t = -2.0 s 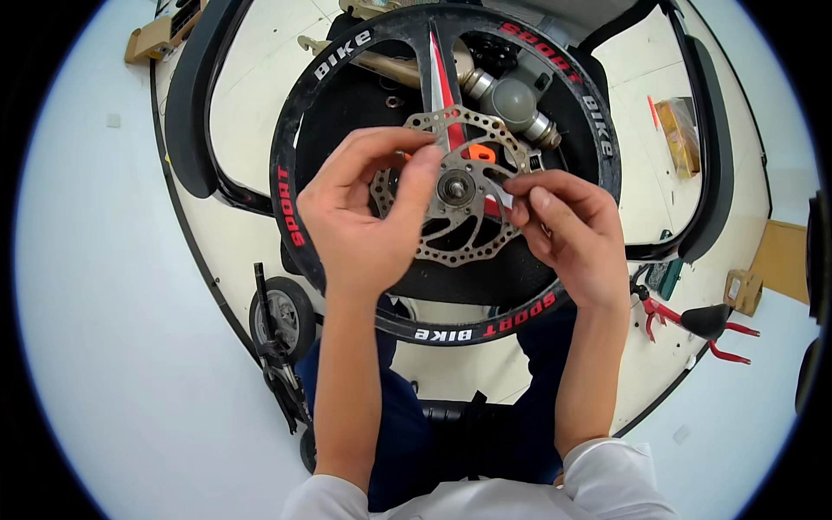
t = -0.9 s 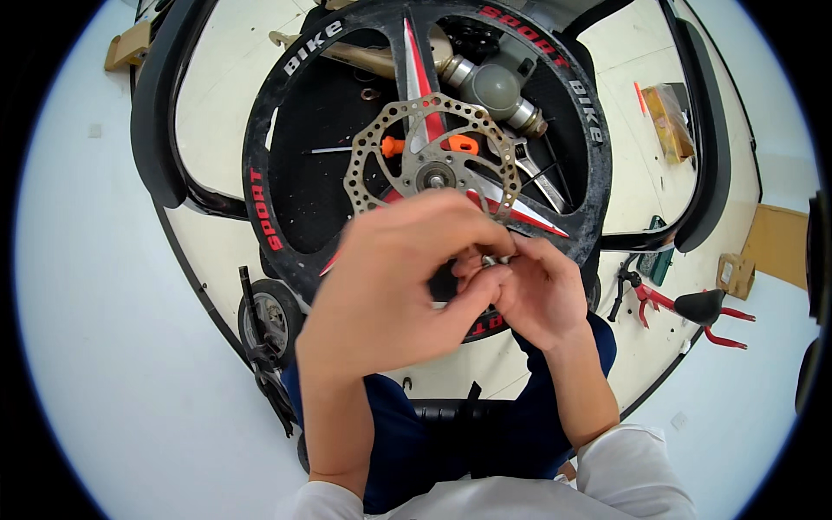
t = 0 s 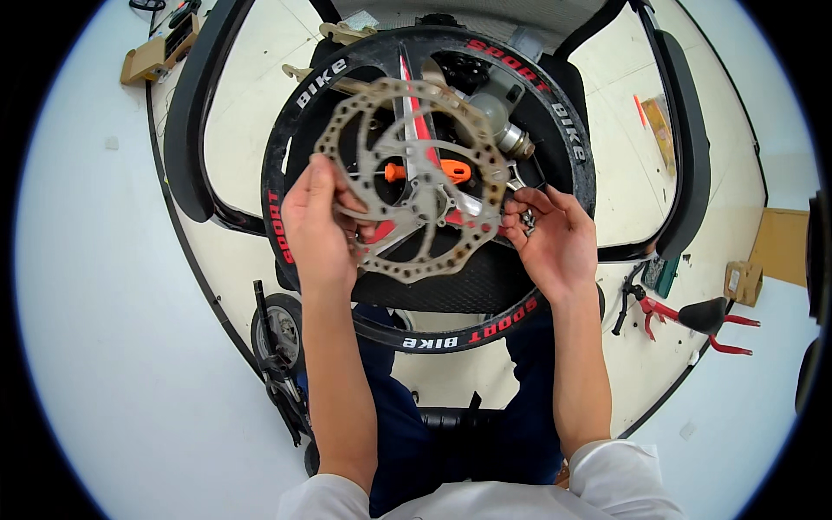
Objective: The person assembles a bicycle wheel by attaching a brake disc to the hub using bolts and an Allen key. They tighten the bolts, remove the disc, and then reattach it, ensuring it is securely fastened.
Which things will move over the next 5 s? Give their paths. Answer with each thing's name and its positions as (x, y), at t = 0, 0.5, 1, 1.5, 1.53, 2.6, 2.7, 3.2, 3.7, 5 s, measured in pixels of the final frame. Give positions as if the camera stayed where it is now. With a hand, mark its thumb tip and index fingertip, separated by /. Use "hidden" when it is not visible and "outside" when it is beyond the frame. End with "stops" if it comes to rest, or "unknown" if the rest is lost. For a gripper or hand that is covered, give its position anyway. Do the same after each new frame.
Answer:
silver brake disc: (411, 179) (323, 173) (331, 186) stops
bunch of small bolts: (528, 218) (525, 222) (532, 218) (503, 239) (505, 246) hidden hidden (451, 261) stops
small silver bolt: hidden hidden hidden (488, 228) (488, 228) (402, 195) (406, 188) (419, 184) (425, 181) (414, 180)
left hand: (306, 156)/(337, 191) (267, 169)/(291, 190) (269, 175)/(266, 185) (462, 227)/(457, 216) (477, 235)/(473, 222) (393, 203)/(397, 188) (397, 196)/(401, 182) (406, 192)/(411, 179) (413, 192)/(419, 175) (407, 190)/(407, 177)
right hand: (555, 188)/(516, 195) (547, 190)/(512, 198) (533, 189)/(510, 182) (497, 203)/(470, 219) (493, 207)/(467, 224) (450, 282)/(436, 261) (454, 281)/(439, 260) (466, 274)/(463, 253) (533, 204)/(516, 200) (580, 166)/(579, 159)

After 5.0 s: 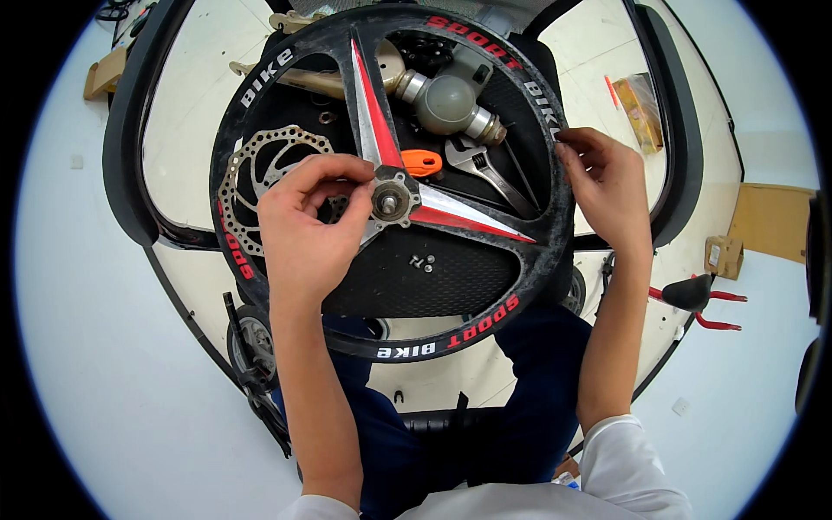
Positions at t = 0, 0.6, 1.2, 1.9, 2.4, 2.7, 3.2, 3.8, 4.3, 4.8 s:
black Allen key: hidden hidden hidden (403, 133) (419, 144) (416, 163) (390, 170) (412, 154) (409, 145) (360, 157)
left hand: (368, 188)/(366, 173) (369, 192)/(367, 178) (376, 189)/(373, 174) (378, 191)/(377, 171) (372, 190)/(377, 169) (370, 195)/(371, 170) (364, 197)/(370, 170) (353, 196)/(365, 168) (375, 187)/(383, 163) (371, 194)/(375, 167)
right hand: (559, 150)/(557, 143) (489, 186)/(487, 178) (484, 159)/(485, 154) (389, 165)/(391, 144) (385, 178)/(379, 160) (391, 177)/(390, 156) (380, 192)/(384, 165) (374, 179)/(375, 160) (386, 174)/(370, 147) (376, 171)/(361, 151)

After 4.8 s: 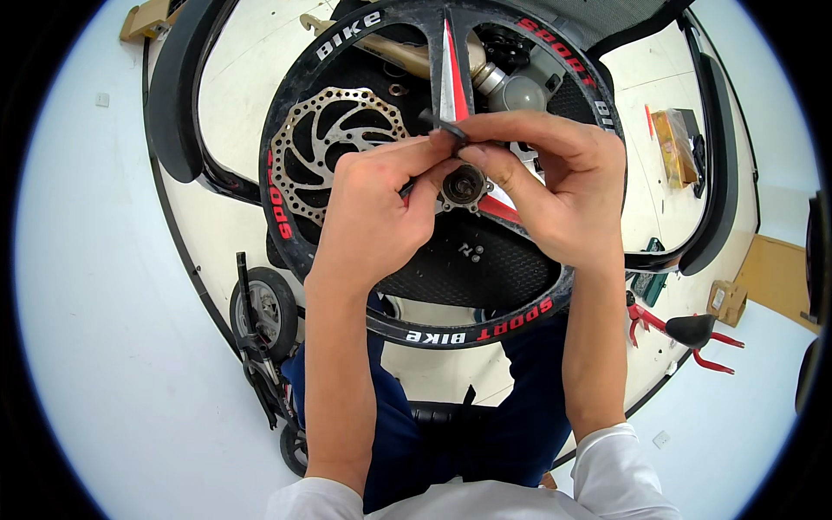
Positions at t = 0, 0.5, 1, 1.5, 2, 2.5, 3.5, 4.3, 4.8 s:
black Allen key: (454, 133) (472, 121) (560, 105) (563, 110) (490, 128) (474, 143) (488, 156) (485, 167) (450, 174)
small silver bolt: hidden hidden hidden (416, 197) (439, 180) stops
left hand: (445, 173)/(453, 147) (448, 156)/(454, 134) (461, 257)/(461, 243) (419, 211)/(417, 193) (425, 190)/(426, 176) (439, 194)/(437, 170) (428, 192)/(431, 176) (424, 196)/(436, 173) (421, 196)/(428, 177)
right hand: (473, 150)/(463, 127) (466, 143)/(458, 121) (573, 106)/(555, 64) (577, 108)/(559, 72) (493, 136)/(481, 109) (476, 153)/(465, 133) (477, 169)/(466, 144) (476, 171)/(467, 146) (459, 177)/(462, 153)

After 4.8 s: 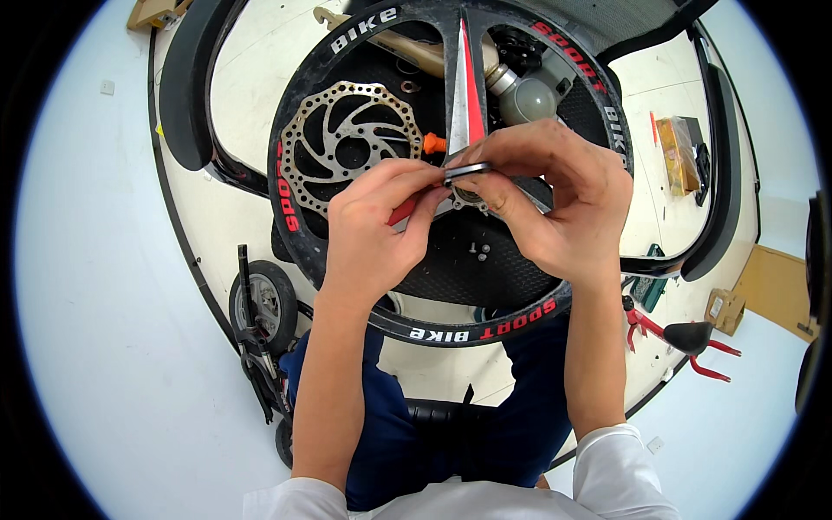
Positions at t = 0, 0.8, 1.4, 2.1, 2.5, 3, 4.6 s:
black Allen key: (464, 172) (481, 162) (490, 163) (502, 165) (490, 187) (524, 203) (474, 190)
left hand: (431, 193)/(438, 174) (438, 202)/(439, 189) (440, 192)/(446, 176) (439, 193)/(447, 172) (445, 194)/(453, 172) (441, 193)/(456, 175) (447, 200)/(452, 176)
right hand: (473, 175)/(477, 151) (488, 172)/(500, 153) (473, 177)/(486, 157) (468, 186)/(464, 165) (468, 190)/(479, 167) (487, 209)/(449, 173) (458, 187)/(445, 157)

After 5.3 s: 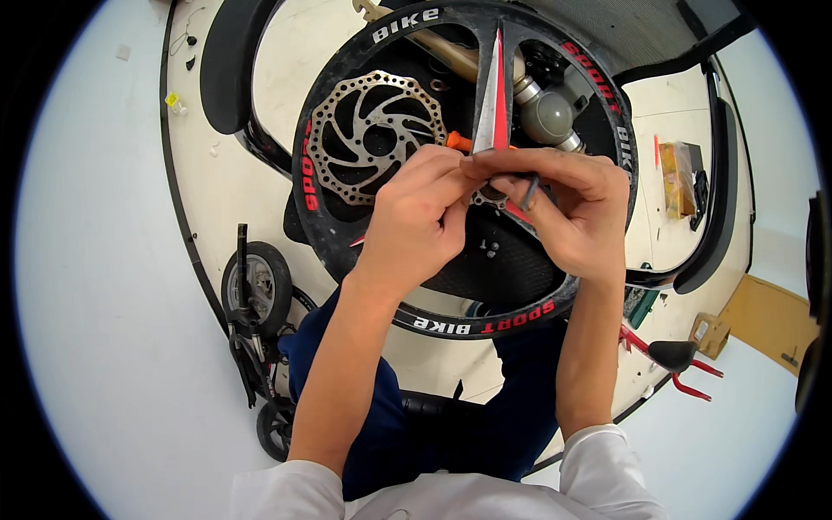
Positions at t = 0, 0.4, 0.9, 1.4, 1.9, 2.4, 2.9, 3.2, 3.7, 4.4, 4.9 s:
black Allen key: (526, 185) (509, 168) (503, 158) (486, 152) (493, 150) (500, 180) (510, 178) (504, 198) (578, 219) (566, 207) (548, 201)
left hand: (465, 187)/(482, 172) (463, 183)/(471, 166) (465, 184)/(475, 168) (466, 183)/(467, 165) (469, 180)/(481, 158) (471, 186)/(479, 172) (481, 184)/(489, 171) (473, 194)/(486, 177) (475, 257)/(482, 240) (466, 205)/(472, 191) (465, 210)/(476, 194)
right hand: (509, 183)/(487, 159) (485, 170)/(480, 143) (493, 168)/(495, 144) (492, 171)/(487, 146) (497, 169)/(488, 152) (535, 182)/(497, 141) (563, 181)/(533, 137) (536, 207)/(522, 176) (581, 213)/(582, 205) (591, 192)/(583, 188) (545, 207)/(557, 185)

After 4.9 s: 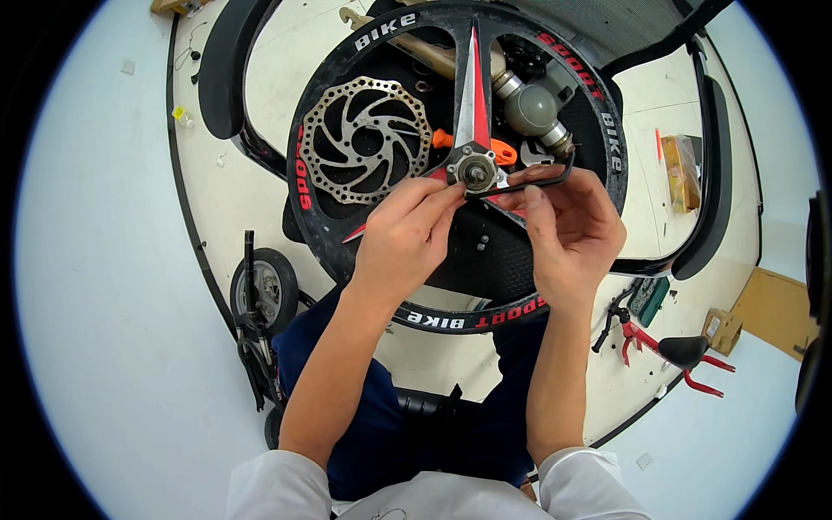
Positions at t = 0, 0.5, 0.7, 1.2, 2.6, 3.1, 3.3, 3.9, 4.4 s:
black Allen key: (526, 186) (518, 186) (516, 193) (506, 212) (516, 207) (534, 199) (534, 198) (528, 208) (527, 206)
right hand: (524, 192)/(534, 169) (508, 195)/(516, 176) (501, 201)/(508, 184) (488, 211)/(489, 198) (492, 198)/(512, 188) (505, 193)/(528, 183) (506, 193)/(529, 183) (496, 199)/(515, 187) (496, 200)/(513, 188)

